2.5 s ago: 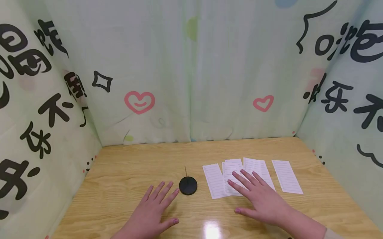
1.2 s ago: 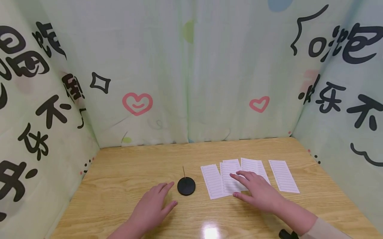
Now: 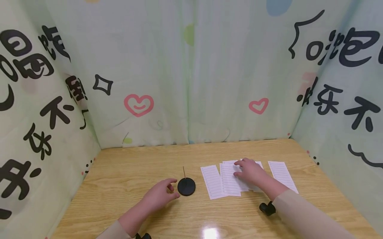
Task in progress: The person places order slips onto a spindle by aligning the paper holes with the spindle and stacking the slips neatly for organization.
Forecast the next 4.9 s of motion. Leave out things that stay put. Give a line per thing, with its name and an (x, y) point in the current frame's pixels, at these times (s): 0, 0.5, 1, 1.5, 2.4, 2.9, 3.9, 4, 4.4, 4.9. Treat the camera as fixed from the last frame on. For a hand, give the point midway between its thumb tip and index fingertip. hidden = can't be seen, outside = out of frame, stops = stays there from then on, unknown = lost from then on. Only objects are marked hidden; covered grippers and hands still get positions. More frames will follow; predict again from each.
white lined order slip: (230, 179) (230, 179) (229, 179) (231, 178) (229, 174) (224, 176) (206, 180) (204, 180) (195, 180) (193, 180)
right hand: (238, 169) (237, 169) (236, 169) (236, 168) (238, 159) (233, 160) (214, 162) (212, 162) (204, 162) (202, 162)

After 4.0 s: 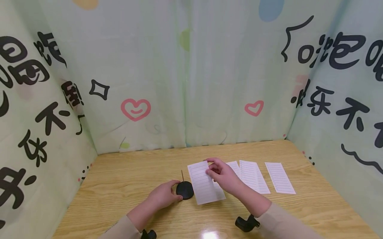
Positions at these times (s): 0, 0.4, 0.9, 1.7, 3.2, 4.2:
white lined order slip: (202, 183) (193, 183) (192, 182) (191, 182) (190, 183) (193, 194)
left hand: (187, 188) (187, 188) (185, 186) (184, 165) (188, 169) (187, 178)
right hand: (210, 164) (202, 164) (199, 164) (199, 164) (199, 165) (199, 173)

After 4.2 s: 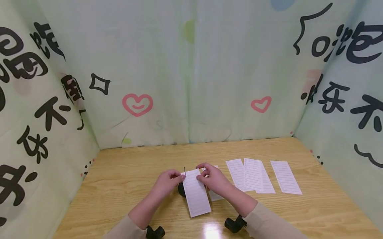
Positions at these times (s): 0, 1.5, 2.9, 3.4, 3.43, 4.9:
white lined order slip: (196, 193) (200, 222) stops
white lined order slip: (215, 193) (215, 193) (217, 184) (216, 177) (216, 178) (198, 193)
left hand: (189, 176) (190, 184) (191, 185) (191, 185) (191, 185) (193, 165)
right hand: (201, 171) (218, 172) (224, 165) (225, 158) (224, 158) (205, 166)

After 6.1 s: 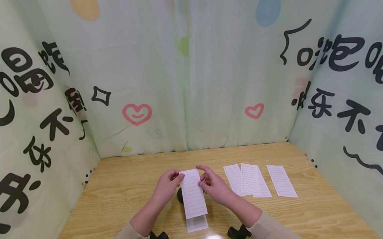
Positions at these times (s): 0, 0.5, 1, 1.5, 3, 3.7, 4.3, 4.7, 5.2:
white lined order slip: (193, 194) (195, 200) (195, 208) stops
left hand: (189, 174) (190, 181) (189, 189) stops
right hand: (201, 173) (202, 181) (202, 189) (202, 192) (253, 167) (257, 170) (256, 170) (258, 166) (260, 161)

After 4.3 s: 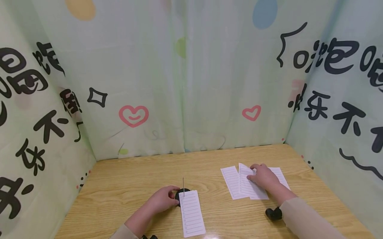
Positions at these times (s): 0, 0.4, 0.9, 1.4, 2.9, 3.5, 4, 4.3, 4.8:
white lined order slip: (248, 180) (249, 180) (248, 178) (248, 176) (226, 179) (211, 182) (205, 183) (203, 184) (198, 186)
right hand: (253, 172) (256, 168) (257, 162) (257, 160) (234, 162) (219, 164) (214, 165) (212, 166) (208, 167)

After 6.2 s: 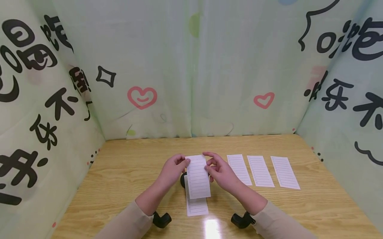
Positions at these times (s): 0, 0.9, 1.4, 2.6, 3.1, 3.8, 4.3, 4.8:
white lined order slip: (198, 177) (196, 179) (196, 185) (196, 195) stops
left hand: (195, 160) (193, 160) (193, 166) (192, 176) stops
right hand: (208, 159) (207, 161) (206, 166) (204, 178) (209, 174) (238, 159) (244, 158) (244, 160)

